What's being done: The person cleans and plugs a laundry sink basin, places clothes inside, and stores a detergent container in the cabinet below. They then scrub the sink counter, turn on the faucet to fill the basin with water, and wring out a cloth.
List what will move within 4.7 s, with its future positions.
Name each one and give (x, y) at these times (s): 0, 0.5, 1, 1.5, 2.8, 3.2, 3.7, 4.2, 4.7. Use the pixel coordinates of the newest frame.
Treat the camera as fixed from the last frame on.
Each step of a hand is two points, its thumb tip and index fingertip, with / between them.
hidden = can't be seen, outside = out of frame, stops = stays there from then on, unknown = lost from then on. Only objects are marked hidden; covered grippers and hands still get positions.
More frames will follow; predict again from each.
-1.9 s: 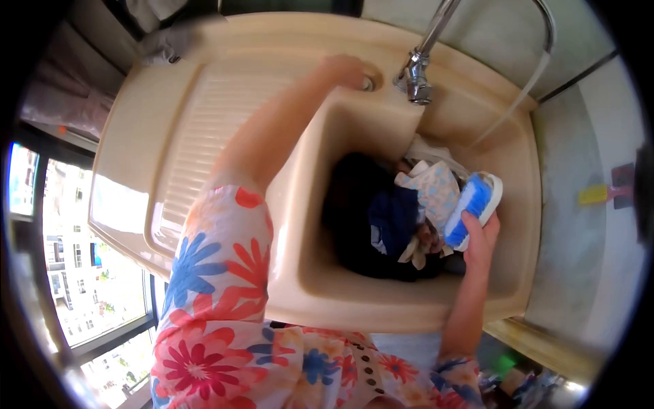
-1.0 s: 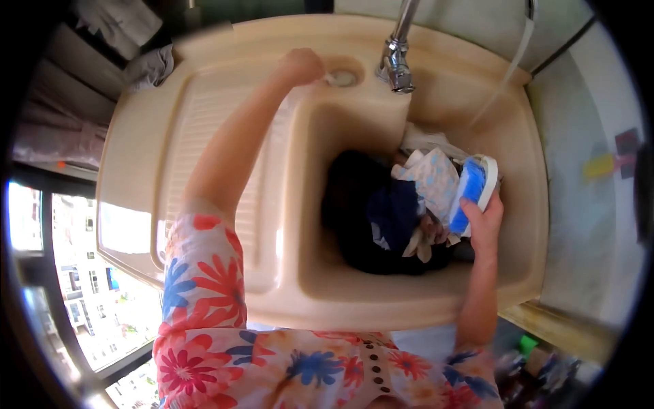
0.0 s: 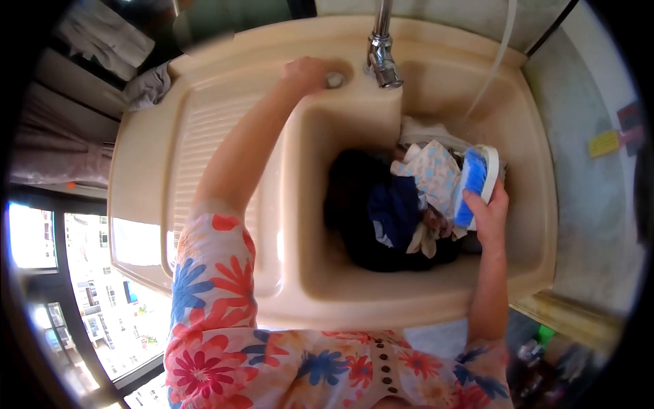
small white crumpled wipe: (333, 79) (250, 84) (189, 97) hidden (275, 159) (315, 82) hidden hidden hidden
left hand: (321, 80)/(317, 79) (276, 73)/(275, 69) (191, 110)/(184, 105) (253, 86)/(250, 84) (266, 176)/(274, 169) (304, 78)/(307, 73) (351, 77)/(349, 75) (338, 76)/(336, 76) (367, 76)/(364, 77)

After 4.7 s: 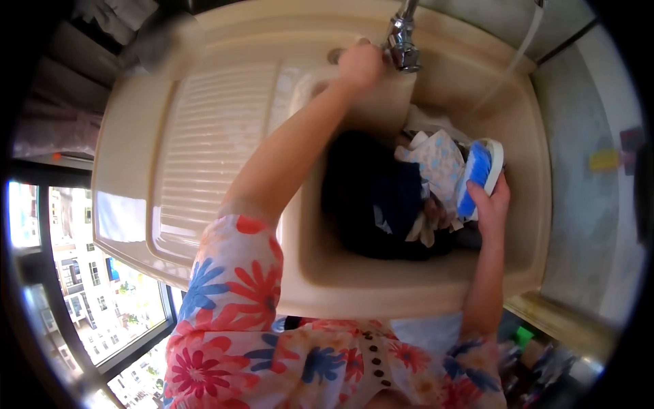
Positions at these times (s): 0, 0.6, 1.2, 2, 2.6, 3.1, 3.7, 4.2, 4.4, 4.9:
blue and white scrub brush: (480, 178) (481, 178) (480, 178) (477, 179) (478, 179) (478, 178) (473, 179) (415, 151) (303, 65) (237, 55)
small white crumpled wipe: hidden hidden hidden (168, 123) hidden hidden hidden hidden (211, 155) (188, 150)
left hand: (383, 57)/(379, 58) (342, 45)/(343, 43) (352, 56)/(360, 54) (164, 127)/(166, 124) (229, 54)/(227, 54) (266, 129)/(272, 120) (292, 74)/(295, 71) (267, 149)/(275, 139) (211, 144)/(226, 133) (192, 130)/(202, 124)
right hand: (471, 181)/(479, 162) (473, 183)/(481, 164) (471, 183)/(480, 162) (467, 184)/(477, 163) (467, 184)/(476, 164) (468, 182)/(477, 162) (464, 183)/(470, 165) (399, 162)/(396, 130) (282, 75)/(283, 60) (224, 44)/(225, 32)

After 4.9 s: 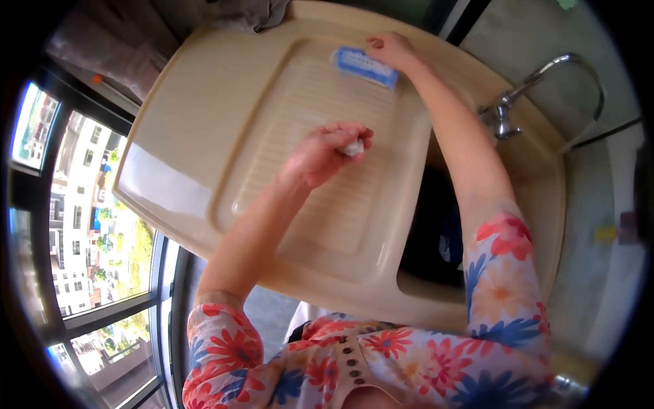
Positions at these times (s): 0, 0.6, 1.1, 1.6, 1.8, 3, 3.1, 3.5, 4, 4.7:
small white crumpled wipe: (354, 147) hidden hidden hidden hidden (415, 89) stops
bundle of light-colored clothes: (482, 217) (482, 217) (482, 217) (482, 217) (482, 217) (501, 218) (503, 218) (509, 220) (507, 217) (515, 220)
left hand: (350, 128)/(359, 126) (456, 67)/(456, 74) (460, 76)/(453, 82) (434, 91)/(429, 86) (442, 107)/(449, 100) (477, 206)/(483, 179) (476, 208)/(482, 183) (492, 240)/(490, 216) (487, 227)/(489, 216) (500, 199)/(504, 192)
right hand: (368, 54)/(367, 41) (497, 227)/(494, 222) (505, 227)/(504, 222) (499, 230)/(499, 224) (502, 237)/(507, 223) (502, 241)/(510, 227) (497, 246)/(508, 230) (491, 249)/(508, 227) (494, 252)/(510, 227) (497, 251)/(510, 226)

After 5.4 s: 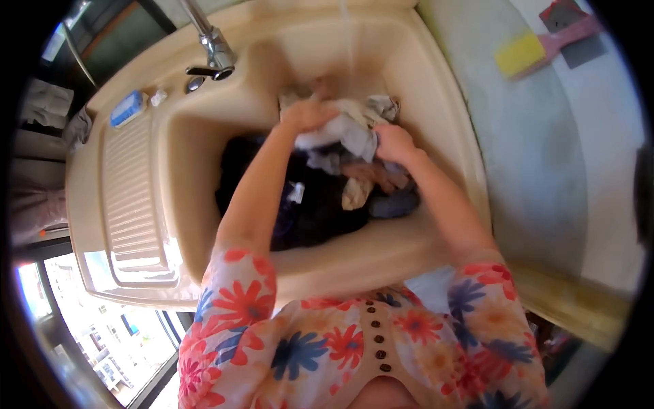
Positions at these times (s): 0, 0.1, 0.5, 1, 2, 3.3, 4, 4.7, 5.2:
chrome faucet handle: (208, 72) (208, 72) (208, 72) (208, 72) (208, 72) (208, 72) (208, 72) (211, 72) (191, 71)
left hand: (339, 112)/(321, 111) (333, 121)/(315, 129) (319, 90)/(313, 91) (337, 24)/(360, 26) (347, 33)/(348, 27) outside (309, 80)/(308, 71) (202, 65)/(197, 78) (119, 129)/(122, 126)
right hand: (378, 148)/(373, 133) (371, 152)/(372, 143) (373, 103)/(364, 93) (339, 19)/(335, 21) (340, 9)/(331, 15) outside/(333, 1) (337, 27)/(331, 34) (329, 91)/(327, 92) (265, 114)/(265, 111)

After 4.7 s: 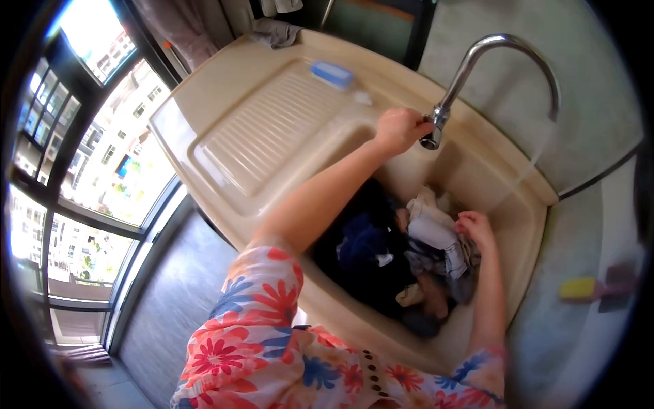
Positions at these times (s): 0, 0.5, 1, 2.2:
gray cloth: (276, 33) (276, 33) (279, 30) (206, 125)
chrome faucet handle: (429, 137) (422, 122) stops
left hand: (432, 129)/(418, 129) (328, 82)/(330, 82) (273, 49)/(277, 39) (186, 93)/(190, 83)
right hand: (462, 217)/(459, 216) (424, 194)/(424, 191) (366, 200)/(367, 199) (174, 91)/(186, 95)

